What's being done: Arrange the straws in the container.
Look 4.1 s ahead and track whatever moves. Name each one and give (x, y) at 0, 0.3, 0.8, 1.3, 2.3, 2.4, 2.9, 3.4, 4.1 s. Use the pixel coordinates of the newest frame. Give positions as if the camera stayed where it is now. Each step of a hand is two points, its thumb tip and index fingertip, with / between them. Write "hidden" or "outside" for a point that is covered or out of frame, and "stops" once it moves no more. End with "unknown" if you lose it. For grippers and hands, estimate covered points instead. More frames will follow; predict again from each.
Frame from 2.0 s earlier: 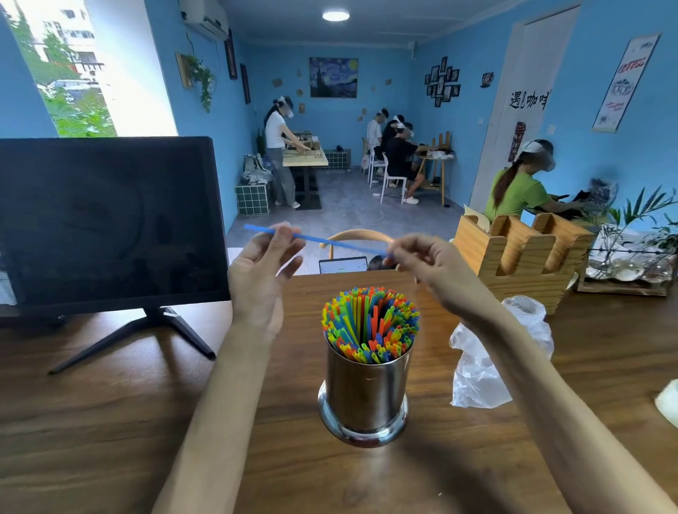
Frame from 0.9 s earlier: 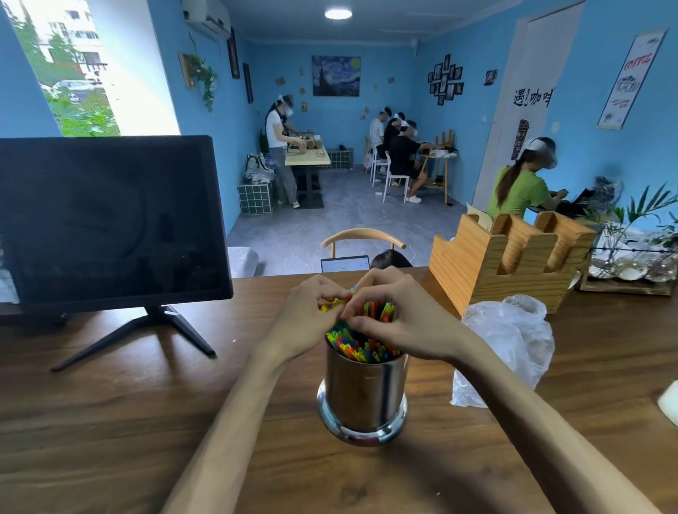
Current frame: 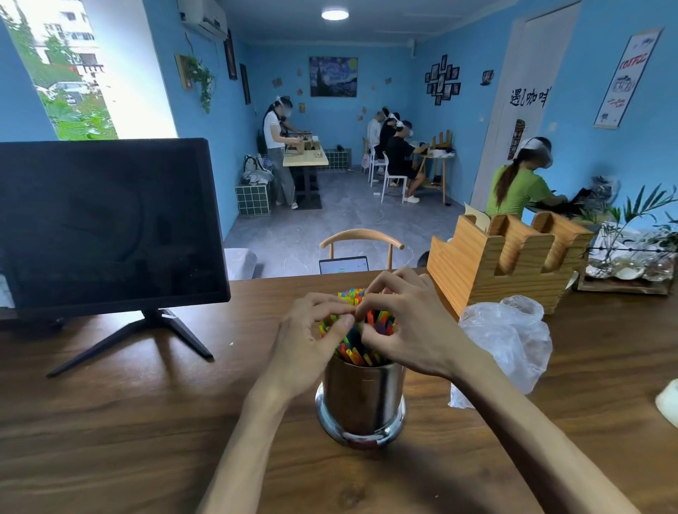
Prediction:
green straw: hidden hidden (381, 306) (345, 273) hidden hidden hidden hidden hidden
left hand: (348, 315)/(358, 306) (346, 326)/(355, 315) (386, 324)/(378, 313) (327, 272)/(322, 280) (365, 317)/(360, 310) (361, 317)/(359, 312) (353, 287)/(350, 286) (353, 280)/(356, 269) (361, 233)/(350, 203)
right hand: (359, 325)/(356, 321) (358, 328)/(361, 323) (376, 268)/(377, 267) (412, 252)/(405, 243) (383, 308)/(374, 307) (383, 309)/(371, 310) (382, 308)/(366, 314) (382, 310)/(369, 317) (365, 296)/(356, 297)

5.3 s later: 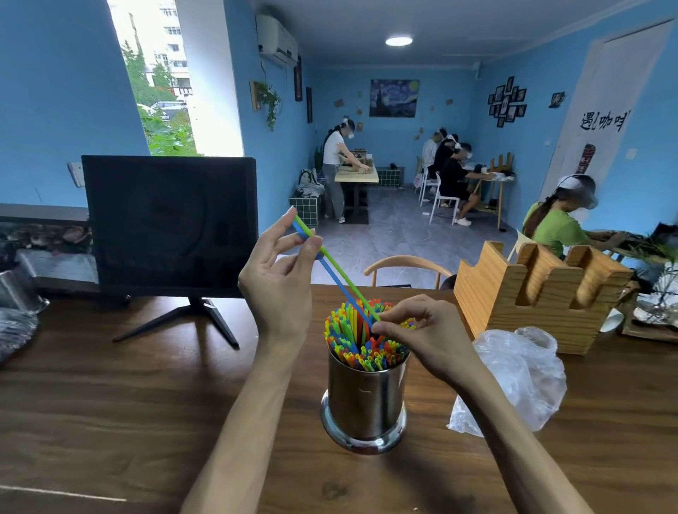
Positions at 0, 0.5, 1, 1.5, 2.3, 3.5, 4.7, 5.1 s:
pair of blue and green straws: (337, 274) (353, 279) (370, 325) hidden hidden hidden hidden hidden
red-orange straw: hidden hidden hidden hidden (381, 283) (321, 269) (377, 292) (376, 266)
red-orange straw: hidden hidden hidden hidden (384, 279) (428, 309) (384, 292) (380, 263)
left hand: (314, 236)/(292, 209) (338, 242)/(328, 213) (372, 312)/(375, 297) (368, 320)/(370, 312) (365, 302)/(365, 285) (291, 271)/(273, 251) (386, 271)/(371, 235) (366, 237)/(339, 213)
right hand: (374, 329)/(379, 319) (371, 343)/(379, 331) (398, 301)/(392, 301) (379, 297)/(378, 301) (392, 238)/(389, 243) (425, 246)/(424, 240) (385, 240)/(396, 238) (389, 247)/(387, 232)

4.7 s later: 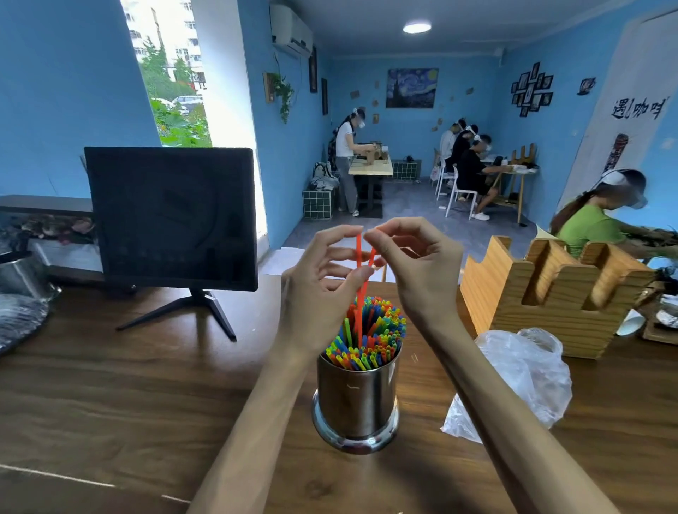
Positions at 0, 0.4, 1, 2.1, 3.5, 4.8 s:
red-orange straw: (359, 288) (355, 260) (327, 255) hidden hidden hidden
red-orange straw: (366, 288) (360, 257) (327, 250) hidden hidden hidden
left hand: (370, 266)/(353, 227) (346, 229)/(315, 203) (290, 259)/(267, 260) (359, 369)/(356, 347) (316, 302)/(312, 297) (352, 298)/(360, 278)
right hand: (368, 233)/(379, 231) (373, 240)/(373, 224) (395, 238)/(382, 237) (352, 300)/(351, 304) (442, 296)/(444, 285) (381, 311)/(370, 307)

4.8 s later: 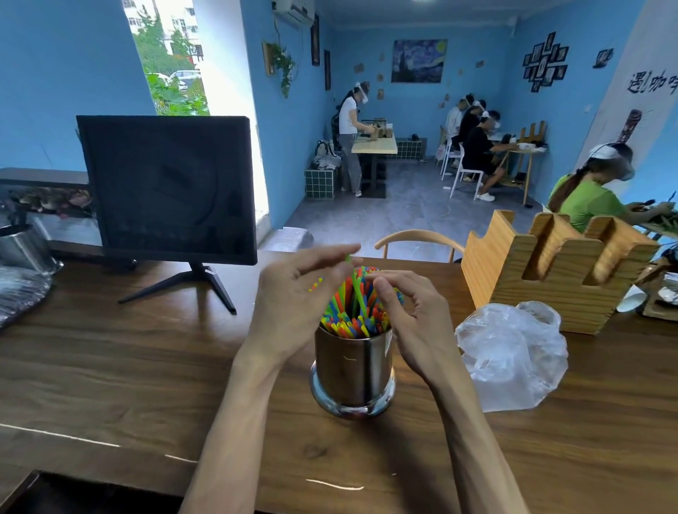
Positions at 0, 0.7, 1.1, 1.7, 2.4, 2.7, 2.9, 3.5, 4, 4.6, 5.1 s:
green straw: (358, 291) (407, 245) (365, 288) hidden hidden hidden hidden hidden hidden hidden hidden
yellow straw: hidden hidden hidden (350, 304) (390, 214) (379, 241) (358, 261) hidden hidden hidden hidden
blue straw: hidden hidden hidden hidden hidden hidden hidden hidden (342, 273) (328, 237) (413, 227)
left hand: (348, 265)/(356, 245) (344, 295)/(345, 287) (346, 337)/(346, 317) (344, 280)/(348, 269) (311, 254)/(308, 245) (359, 312)/(347, 297) (365, 332)/(364, 315) (354, 320)/(363, 302) (326, 234)/(326, 221) (283, 201)/(271, 195) (362, 327)/(355, 307)
right hand: (378, 280)/(367, 277) (456, 193)/(446, 188) (357, 252)/(362, 251) (361, 259)/(345, 264) (424, 207)/(417, 199) (378, 220)/(392, 177) (351, 262)/(349, 220) (353, 271)/(349, 269) (341, 293)/(335, 286) (359, 276)/(359, 261) (438, 196)/(432, 196)

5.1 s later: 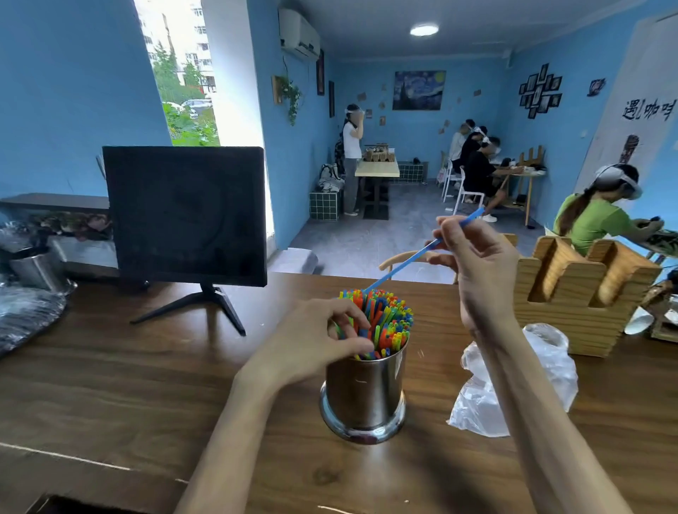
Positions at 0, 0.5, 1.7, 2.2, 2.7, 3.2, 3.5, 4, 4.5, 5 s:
blue straw: (422, 252) (373, 287) (369, 301) (368, 301) (373, 293) hidden hidden hidden hidden hidden
bunch of green and yellow straws: hidden hidden hidden hidden (357, 307) (350, 251) (366, 251) (401, 258) (374, 291) (350, 308)
left hand: (374, 348)/(367, 329) (366, 345)/(362, 338) (386, 346)/(389, 331) (377, 339)/(386, 322) (338, 262)/(346, 252) (281, 215)/(283, 209) (300, 242)/(296, 236) (328, 280)/(328, 273) (335, 308)/(336, 296) (334, 304)/(322, 272)
right hand: (445, 223)/(439, 224) (364, 279)/(361, 277) (358, 299)/(361, 299) (361, 289)/(358, 281) (362, 293)/(361, 263) (419, 249)/(385, 256) (413, 250)/(408, 252) (403, 238)/(403, 241) (355, 290)/(358, 292) (351, 293)/(348, 280)

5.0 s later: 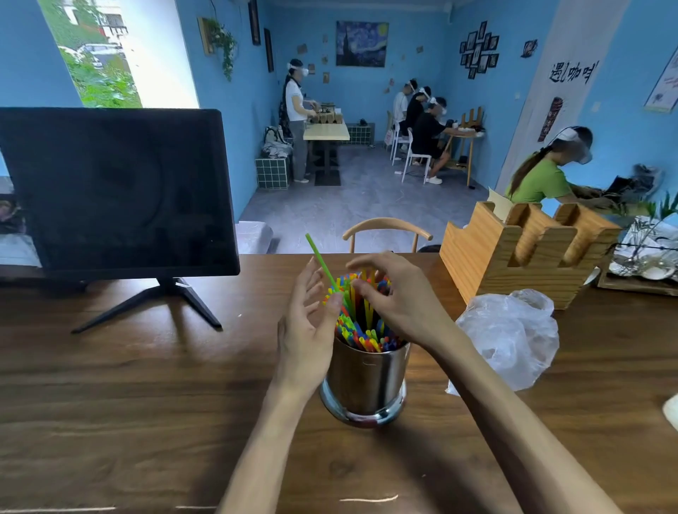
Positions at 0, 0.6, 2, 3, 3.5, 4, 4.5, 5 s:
yellow straw: hidden hidden hidden hidden (388, 264) (427, 210) (359, 198) (363, 254)
left hand: (338, 294)/(319, 260) (364, 308)/(368, 299) (379, 284)/(385, 270) (375, 285)/(382, 269) (385, 269)/(384, 259) (389, 269)/(388, 281) (310, 177)/(327, 180) (373, 227)/(368, 201)
right hand: (354, 281)/(348, 266) (361, 289)/(348, 278) (405, 281)/(393, 266) (384, 267)/(385, 273) (404, 225)/(398, 232) (489, 142)/(476, 149) (440, 226)/(430, 232) (393, 254)/(392, 255)

